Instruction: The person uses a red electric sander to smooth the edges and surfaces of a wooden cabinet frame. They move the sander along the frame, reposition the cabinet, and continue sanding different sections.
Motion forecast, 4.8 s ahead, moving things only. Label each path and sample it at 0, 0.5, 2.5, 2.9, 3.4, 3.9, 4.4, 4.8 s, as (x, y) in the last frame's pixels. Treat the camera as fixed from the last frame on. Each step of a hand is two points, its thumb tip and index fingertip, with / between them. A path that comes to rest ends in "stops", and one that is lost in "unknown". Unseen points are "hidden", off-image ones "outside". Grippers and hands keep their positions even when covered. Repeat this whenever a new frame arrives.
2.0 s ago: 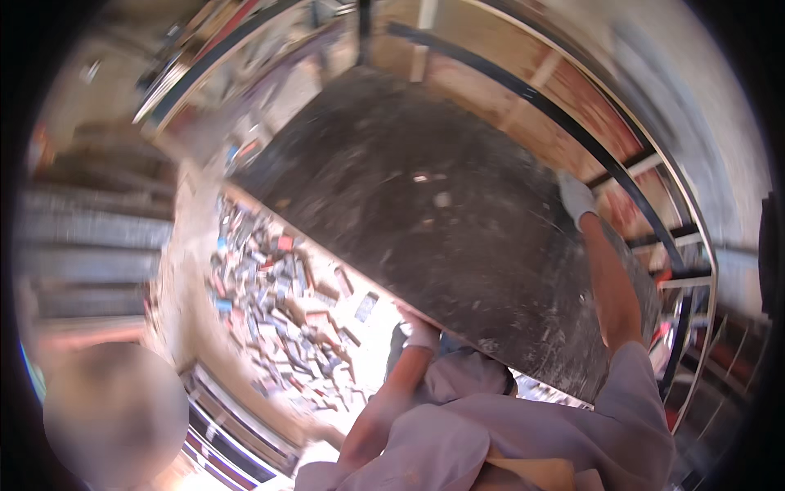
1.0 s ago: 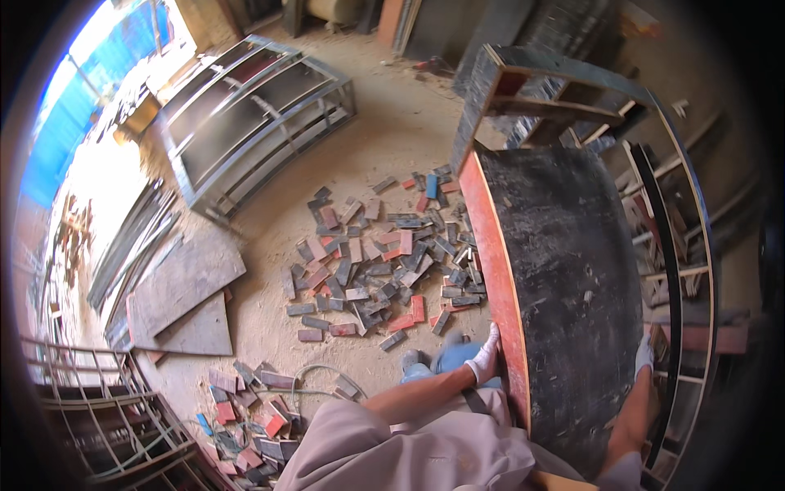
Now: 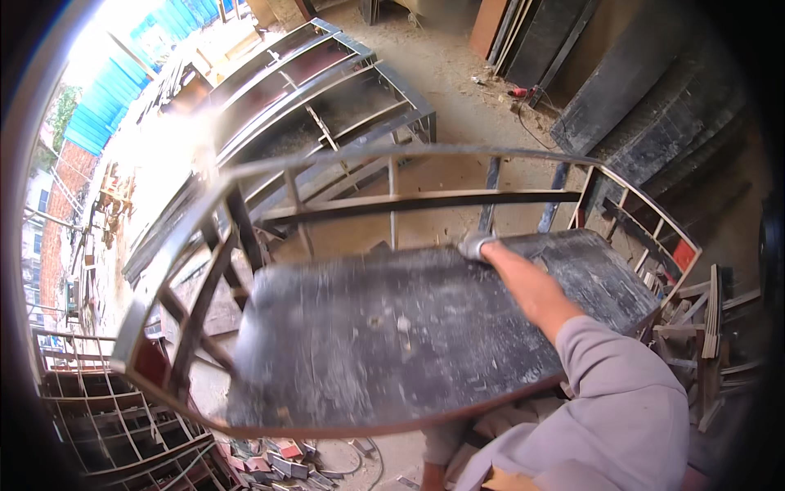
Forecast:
black and red wooden cabinet frame: (411, 295) (427, 349) hidden hidden hidden (380, 205) stops
left hand: (417, 411)/(443, 393) (437, 399)/(456, 375) (594, 392)/(590, 392) (612, 388)/(607, 387) (686, 394)/(685, 391) (648, 477)/(644, 478) (654, 461)/(649, 462) (633, 457)/(632, 454)
right hand: (453, 243)/(461, 242) (435, 286)/(449, 288) (558, 471)/(542, 469) (573, 486)/(566, 481) (589, 474)/(588, 468) outside (676, 382)/(676, 374) (680, 368)/(676, 368)

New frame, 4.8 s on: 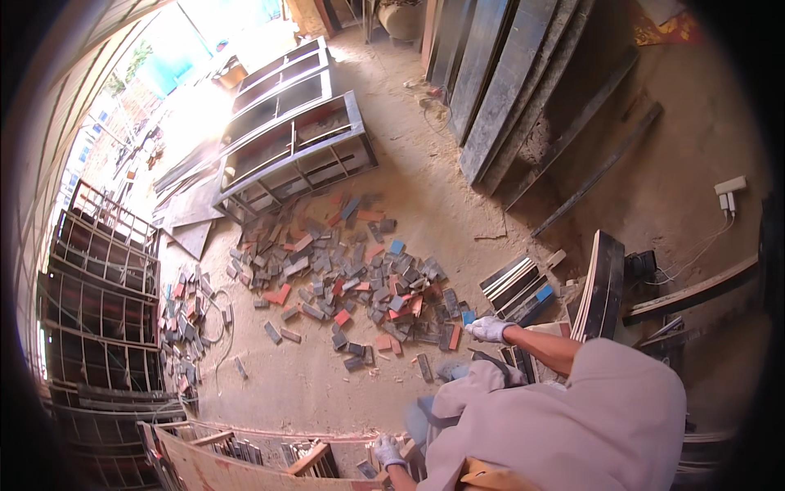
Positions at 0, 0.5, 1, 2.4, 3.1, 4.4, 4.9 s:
red corded electric sander (drill-shaped): (434, 91) (434, 91) (434, 91) (452, 97) (398, 46) (322, 18) (332, 16)
left hand: (386, 430)/(388, 426) (373, 321)/(372, 331) (364, 185)/(365, 187) (420, 57)/(421, 57) (388, 36)/(397, 39) (314, 9)/(315, 12) (327, 13)/(327, 14)
right hand: (472, 326)/(479, 334) (503, 264)/(502, 278) (496, 203)/(499, 211) (456, 89)/(462, 91) (399, 28)/(396, 25) outside (332, 7)/(328, 10)

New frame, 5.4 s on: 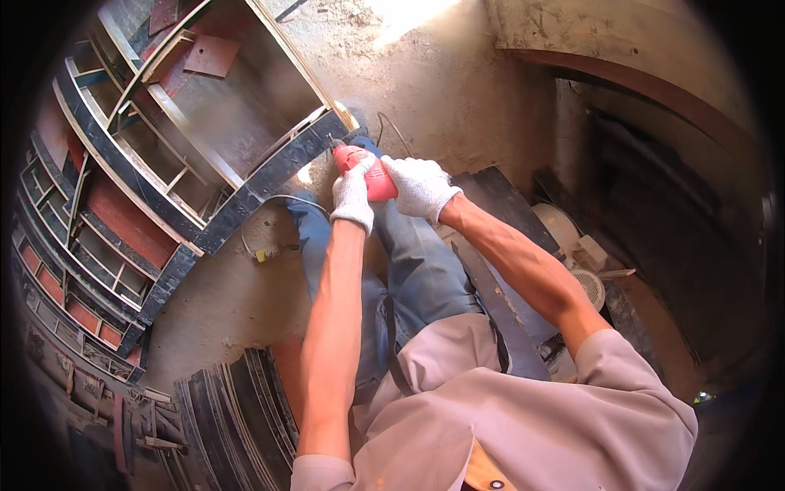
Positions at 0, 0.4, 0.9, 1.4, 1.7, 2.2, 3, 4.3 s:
red corded electric sander (drill-shaped): (367, 173) (366, 165) (365, 165) (346, 159) (347, 164) (345, 153) (339, 156) (277, 234)
left hand: (369, 156)/(367, 160) (369, 149)/(366, 153) (367, 146)/(365, 153) (335, 136)/(335, 147) (344, 151)/(336, 148) (336, 137)/(342, 134) (330, 140)/(340, 134) (273, 227)/(261, 222)
right hand: (402, 189)/(391, 170) (399, 181)/(390, 165) (398, 180)/(390, 166) (356, 156)/(360, 142) (363, 167)/(364, 146) (358, 149)/(362, 138) (349, 153)/(356, 145) (306, 253)/(288, 220)

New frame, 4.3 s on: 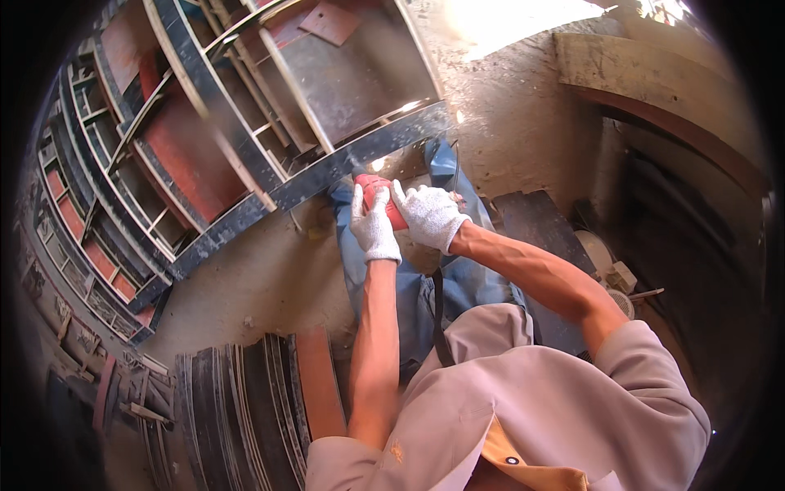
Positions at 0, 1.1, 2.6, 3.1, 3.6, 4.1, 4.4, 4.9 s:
red corded electric sander (drill-shaped): (381, 199) (297, 229) (293, 225) (290, 221) (284, 222) (288, 219) stops
left hand: (381, 190)/(361, 187) (296, 211)/(294, 205) (291, 217)/(294, 207) (281, 217)/(288, 207) (277, 214)/(286, 204) (281, 213)/(288, 204) (282, 210)/(289, 201) (284, 203)/(296, 193)
right hand: (410, 221)/(399, 186) (309, 241)/(309, 231) (294, 233)/(298, 221) (285, 231)/(296, 227) (285, 231)/(293, 227) (286, 232)/(296, 225) (286, 226)/(298, 219) (290, 224)/(298, 216)

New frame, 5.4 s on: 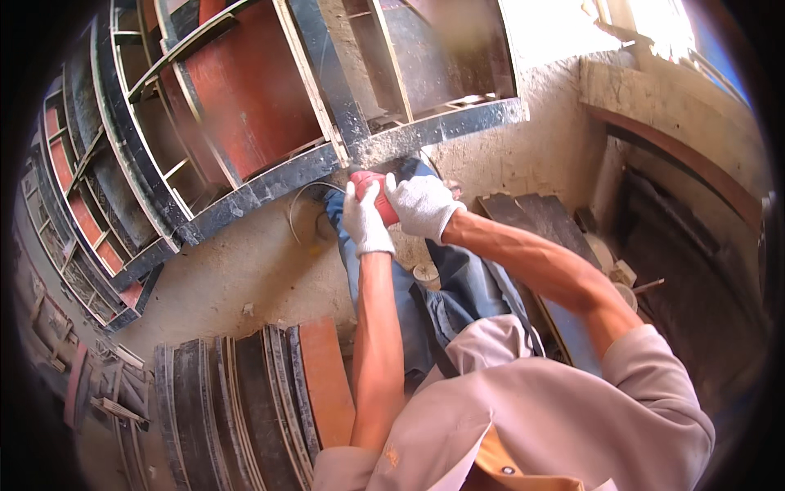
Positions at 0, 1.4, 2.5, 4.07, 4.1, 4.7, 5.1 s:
red corded electric sander (drill-shaped): (377, 195) (343, 193) (340, 186) (343, 186) (346, 186) (337, 172) (262, 244)
left hand: (369, 182)/(352, 179) (340, 180)/(332, 175) (331, 177)/(332, 169) (333, 177)/(337, 171) (330, 177)/(334, 172) (335, 168)/(331, 167) (262, 231)/(256, 222)
right hand: (401, 208)/(396, 178) (364, 202)/(365, 181) (352, 190)/(356, 182) (345, 193)/(357, 186) (347, 194)/(357, 184) (351, 186)/(353, 175) (283, 259)/(267, 227)

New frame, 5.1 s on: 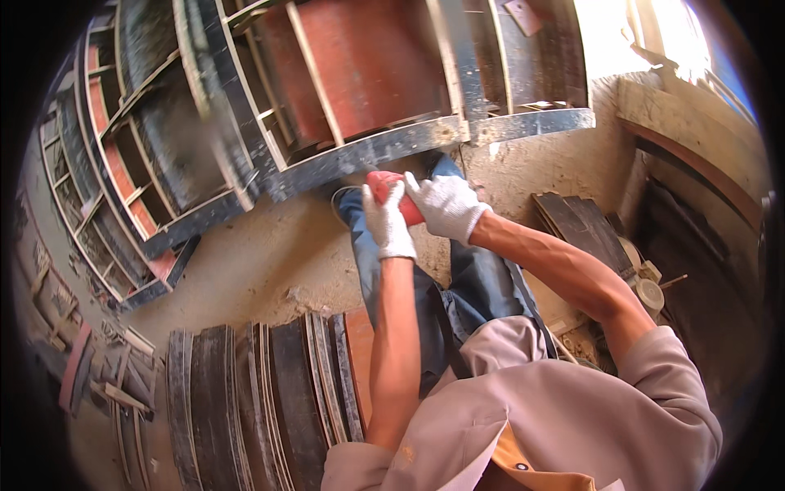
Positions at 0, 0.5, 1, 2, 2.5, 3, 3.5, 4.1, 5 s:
red corded electric sander (drill-shaped): (395, 195) (307, 215) (290, 214) (286, 213) (285, 211) (278, 205) (281, 203) (269, 234) (230, 237)
left hand: (398, 182)/(376, 177) (306, 201)/(296, 198) (286, 197)/(286, 190) (279, 201)/(287, 194) (280, 197)/(287, 190) (276, 195)/(297, 186) (274, 192)/(288, 184) (267, 221)/(271, 212) (231, 223)/(235, 215)
right hand: (427, 210)/(414, 175) (333, 228)/(317, 199) (309, 221)/(305, 208) (289, 219)/(291, 210) (279, 210)/(293, 209) (272, 198)/(311, 182) (277, 206)/(291, 197) (282, 247)/(280, 223) (238, 249)/(239, 234)

